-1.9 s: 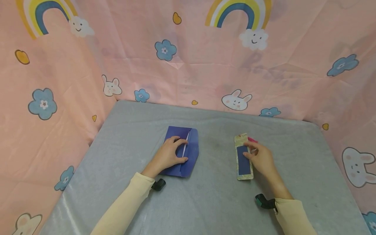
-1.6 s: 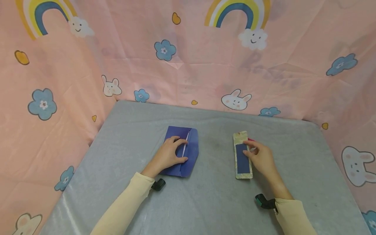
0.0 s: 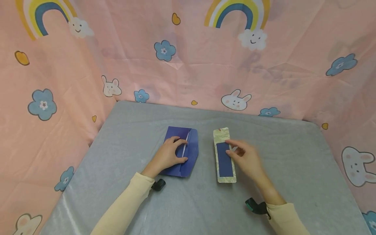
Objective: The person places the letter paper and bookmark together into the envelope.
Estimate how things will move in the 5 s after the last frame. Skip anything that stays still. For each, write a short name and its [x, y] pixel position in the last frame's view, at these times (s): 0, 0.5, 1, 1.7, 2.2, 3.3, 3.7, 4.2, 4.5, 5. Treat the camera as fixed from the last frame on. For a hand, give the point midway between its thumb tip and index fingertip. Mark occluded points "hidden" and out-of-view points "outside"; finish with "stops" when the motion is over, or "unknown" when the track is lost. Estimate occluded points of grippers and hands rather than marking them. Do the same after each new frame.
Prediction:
blue bookmark with pale green patterned border: [224, 156] [213, 161] [204, 161] [199, 161] [198, 160] [189, 154] [189, 153] [187, 152] stops
right hand: [231, 146] [219, 151] [212, 151] [207, 151] [207, 150] [197, 145] [198, 144] [196, 143] stops

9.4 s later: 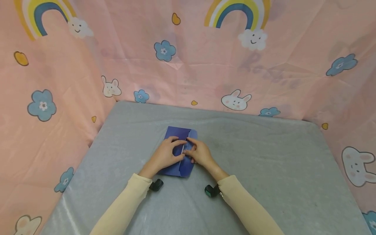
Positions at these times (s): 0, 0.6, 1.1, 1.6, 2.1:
right hand: [190, 144] [190, 146] [193, 146] [200, 148] [201, 150]

